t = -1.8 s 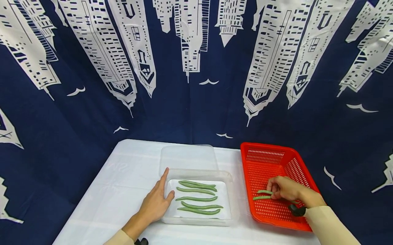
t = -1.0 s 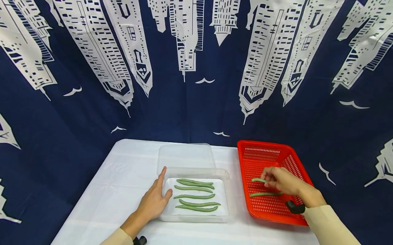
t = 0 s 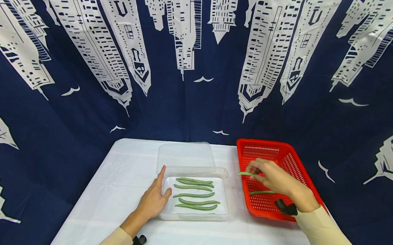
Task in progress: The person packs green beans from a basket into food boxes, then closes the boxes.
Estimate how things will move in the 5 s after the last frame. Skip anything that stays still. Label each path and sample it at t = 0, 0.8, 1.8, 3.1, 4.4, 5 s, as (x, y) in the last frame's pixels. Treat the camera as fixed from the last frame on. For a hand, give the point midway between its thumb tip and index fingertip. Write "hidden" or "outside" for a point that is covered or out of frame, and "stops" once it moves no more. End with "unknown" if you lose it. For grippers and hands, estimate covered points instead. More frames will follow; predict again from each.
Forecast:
green bean: (250, 174) (221, 175) (193, 182) (191, 189) stops
right hand: (253, 178) (225, 178) (199, 183) (194, 186) (227, 174) (252, 173)

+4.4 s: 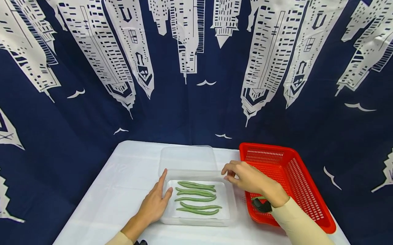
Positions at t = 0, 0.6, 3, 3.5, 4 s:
green bean: (261, 198) (261, 198) hidden (260, 190) (262, 186)
right hand: (229, 178) (255, 177) unknown

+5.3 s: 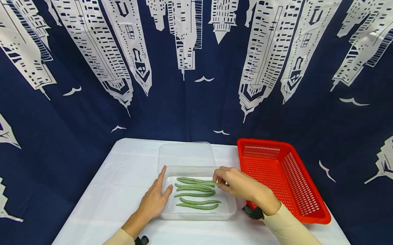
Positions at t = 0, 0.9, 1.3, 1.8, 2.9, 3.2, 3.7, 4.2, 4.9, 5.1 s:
green bean: (212, 184) (200, 189) (197, 189) (196, 190) (199, 198) stops
left hand: (173, 175) (173, 175) (173, 175) (173, 175) (173, 176) (174, 175) (170, 167) (164, 156) (165, 152) (167, 152)
right hand: (221, 185) (207, 189) (205, 190) (203, 190) (208, 191) (210, 183) (215, 163) (214, 153) stops

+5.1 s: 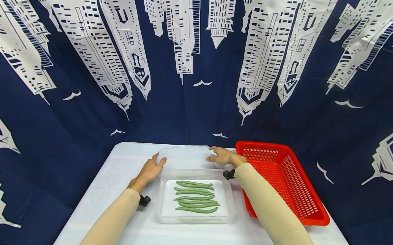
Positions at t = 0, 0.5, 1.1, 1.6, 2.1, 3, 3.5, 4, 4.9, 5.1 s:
translucent plastic box lid: (185, 160) (186, 159) (186, 157) (188, 152) (186, 149) (189, 148) (194, 148) (195, 154) (197, 174) (197, 181)
left hand: (166, 155) (170, 155) (173, 153) (169, 149) (166, 145) (165, 147) (167, 153) (167, 160) (170, 183) (170, 189)
right hand: (212, 154) (209, 156) (211, 154) (217, 146) (218, 139) (228, 139) (237, 146) (235, 156) (234, 177) (233, 184)

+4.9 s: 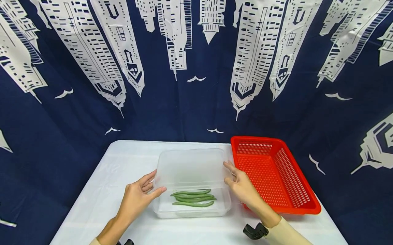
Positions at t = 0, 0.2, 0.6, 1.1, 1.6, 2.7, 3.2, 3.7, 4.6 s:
translucent plastic box lid: (192, 169) (192, 175) (191, 182) (191, 186) stops
left hand: (165, 179) (165, 185) (165, 193) (165, 197) (165, 201) (181, 175) (181, 175) (181, 175) (184, 180)
right hand: (228, 171) (227, 178) (224, 181) (223, 187) (222, 190) (214, 170) (214, 169) (214, 169) (217, 175)

